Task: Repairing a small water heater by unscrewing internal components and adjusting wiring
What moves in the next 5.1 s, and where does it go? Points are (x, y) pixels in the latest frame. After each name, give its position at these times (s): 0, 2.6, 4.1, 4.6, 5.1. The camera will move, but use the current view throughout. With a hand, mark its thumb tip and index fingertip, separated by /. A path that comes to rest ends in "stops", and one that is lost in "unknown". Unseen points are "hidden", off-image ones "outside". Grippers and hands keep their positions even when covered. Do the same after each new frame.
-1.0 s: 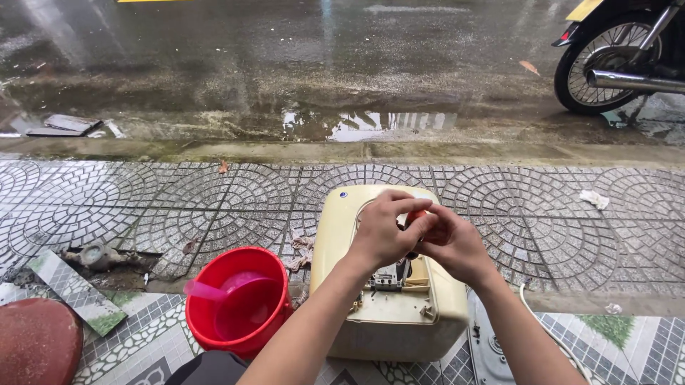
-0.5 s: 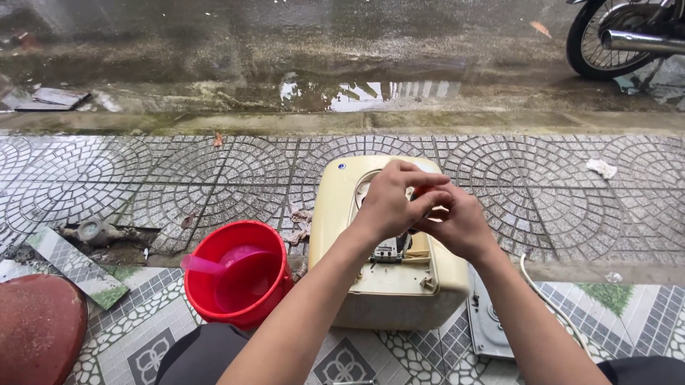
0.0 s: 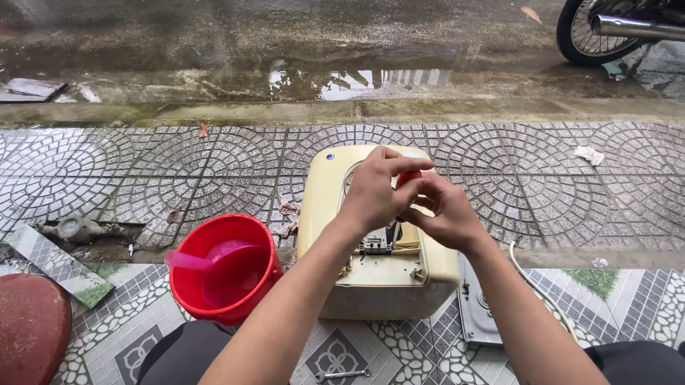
orange and blue screwdriver: (404, 203) (412, 186) hidden (408, 188) (541, 167)
left hand: (423, 182)/(427, 165) (354, 82)/(360, 63) (423, 267)/(431, 263) unknown
right hand: (397, 214)/(399, 184) (399, 184)/(433, 167) unknown

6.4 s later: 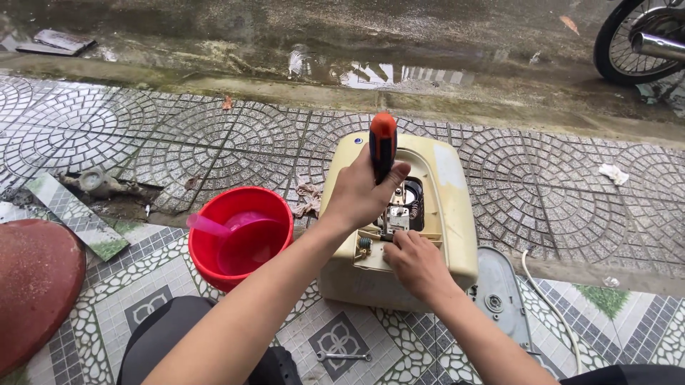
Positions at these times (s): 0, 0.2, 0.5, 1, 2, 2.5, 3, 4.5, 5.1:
orange and blue screwdriver: (382, 163) (374, 174) (368, 158) (358, 156) (340, 154) (342, 154) (347, 164) (388, 179) (391, 178)
left hand: (409, 163)/(387, 166) (402, 171)/(383, 169) (397, 160)/(382, 158) (387, 153)/(374, 154) (359, 146)/(355, 154) (361, 146)/(357, 156) (371, 158)/(361, 161) (399, 199)/(389, 170) (415, 173)/(409, 140)
right hand: (390, 251)/(395, 257) (390, 258)/(395, 262) (393, 256)/(397, 254) (400, 263)/(395, 261) (385, 242)/(385, 238) (385, 228)/(379, 217) (384, 229)/(379, 217) (384, 237)/(387, 211) (380, 236)/(384, 212)

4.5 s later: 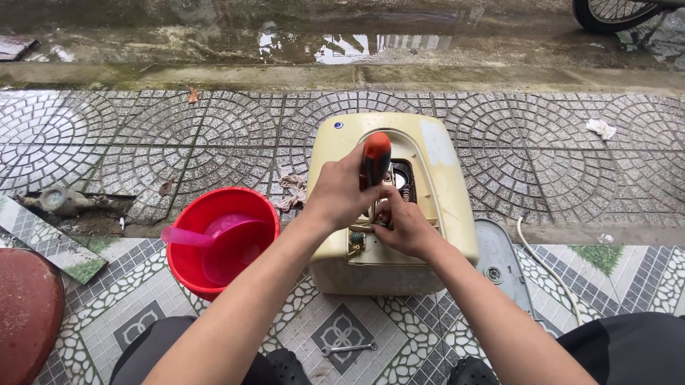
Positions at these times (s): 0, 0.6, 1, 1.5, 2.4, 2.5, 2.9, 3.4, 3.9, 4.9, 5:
orange and blue screwdriver: (374, 171) (377, 172) (390, 169) (384, 181) (374, 180) (373, 181) (381, 180) (379, 178) (377, 178) (371, 176) (371, 180)
left hand: (388, 191)/(373, 160) (403, 163)/(393, 127) (410, 162)/(410, 129) (405, 156)/(401, 138) (388, 149)/(397, 137) (393, 151)/(397, 135) (395, 154)/(403, 138) (390, 147)/(402, 132) (391, 148)/(398, 134) (384, 151)/(388, 132) (389, 151)/(385, 132)
right hand: (376, 230)/(376, 201) (372, 228)/(373, 203) (373, 225)/(377, 215) (371, 225)/(370, 208) (372, 227)/(369, 211) (373, 227)/(371, 212) (373, 226)/(375, 213) (373, 226)/(370, 209) (373, 226)/(371, 206) (370, 226)/(368, 218) (370, 226)/(365, 218)

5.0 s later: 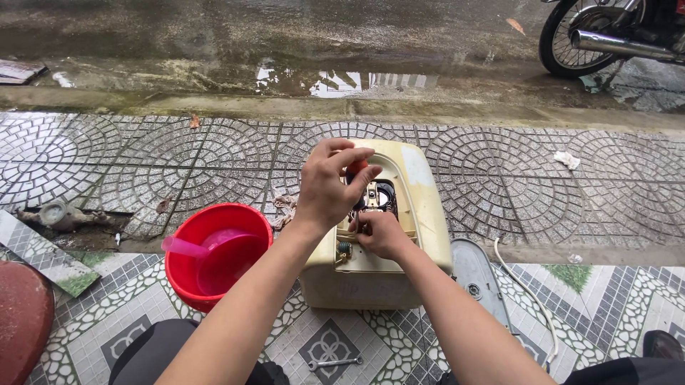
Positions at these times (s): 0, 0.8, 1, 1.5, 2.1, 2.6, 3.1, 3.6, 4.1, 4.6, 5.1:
left hand: (371, 165)/(368, 150) (371, 166)/(381, 148) (371, 166)/(374, 154) (370, 164)/(375, 146) (377, 168)/(375, 157) (373, 165)/(369, 161) (379, 172)/(378, 153) (379, 163)/(387, 157) (387, 167)/(389, 159) (383, 163)/(383, 156) (389, 168)/(389, 157)
right hand: (357, 238)/(353, 231) (354, 239)/(354, 233) (357, 238)/(354, 233) (352, 239)/(354, 233) (356, 238)/(354, 233) (353, 238)/(353, 230) (355, 238)/(356, 231) (357, 228)/(356, 198) (357, 202)/(363, 174) (354, 199)/(367, 175) (363, 206)/(370, 189)

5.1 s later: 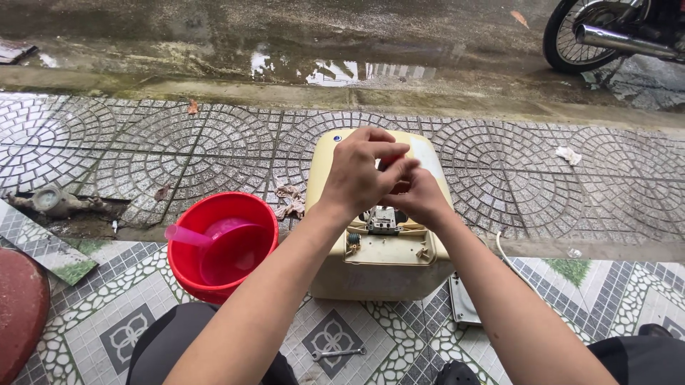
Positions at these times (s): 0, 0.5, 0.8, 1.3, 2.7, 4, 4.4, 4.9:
orange and blue screwdriver: (381, 176) (385, 173) (382, 174) (378, 178) (396, 178) (390, 177) (388, 172) (379, 172)
grey oval cover plate: (466, 291) (466, 291) (466, 291) (466, 291) (466, 291) (477, 275) (477, 277) (474, 280)
left hand: (407, 161)/(407, 149) (404, 161)/(401, 152) (401, 163)/(398, 147) (397, 164)/(402, 148) (399, 176)/(405, 150) (388, 166)/(387, 143) (385, 159)/(384, 137) (373, 162)/(373, 140)
right hand: (374, 199)/(381, 182) (391, 192)/(382, 152) (372, 189)/(376, 154) (400, 200)/(391, 191) (482, 304)/(473, 303) (461, 299)/(458, 297) (463, 276)/(450, 265) (447, 277)/(447, 271)

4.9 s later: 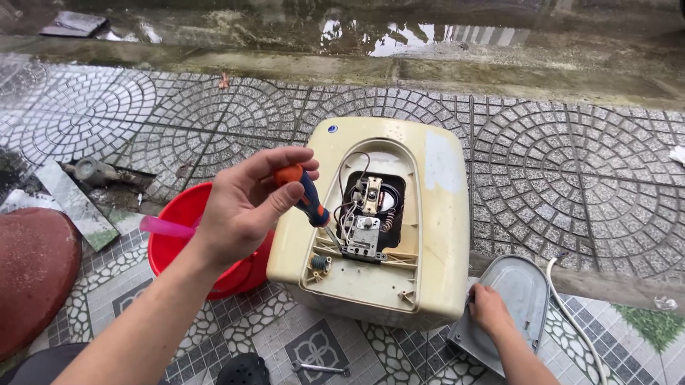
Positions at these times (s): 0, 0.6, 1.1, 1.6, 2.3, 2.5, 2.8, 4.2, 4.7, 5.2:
orange and blue screwdriver: (310, 203) (308, 208) (302, 212) (303, 203) (307, 199) (306, 199) (304, 199) (288, 212) (259, 173) (250, 149)
left hand: (300, 190)/(308, 156) (301, 195)/(310, 163) (300, 210)/(292, 158) (295, 200)/(290, 156) (301, 194)/(295, 149) (302, 193)/(296, 148) (301, 192)/(295, 148) (291, 213)/(281, 161) (279, 181)/(230, 106) (265, 156)/(215, 83)
right hand: (471, 303)/(472, 295) (531, 282)/(521, 281) (541, 268)/(527, 280) (496, 330)/(502, 326) (517, 332)/(512, 318) (518, 332)/(514, 323) (522, 319)/(527, 314) (495, 208)/(499, 207) (376, 175)/(376, 170) (378, 178)/(376, 167)

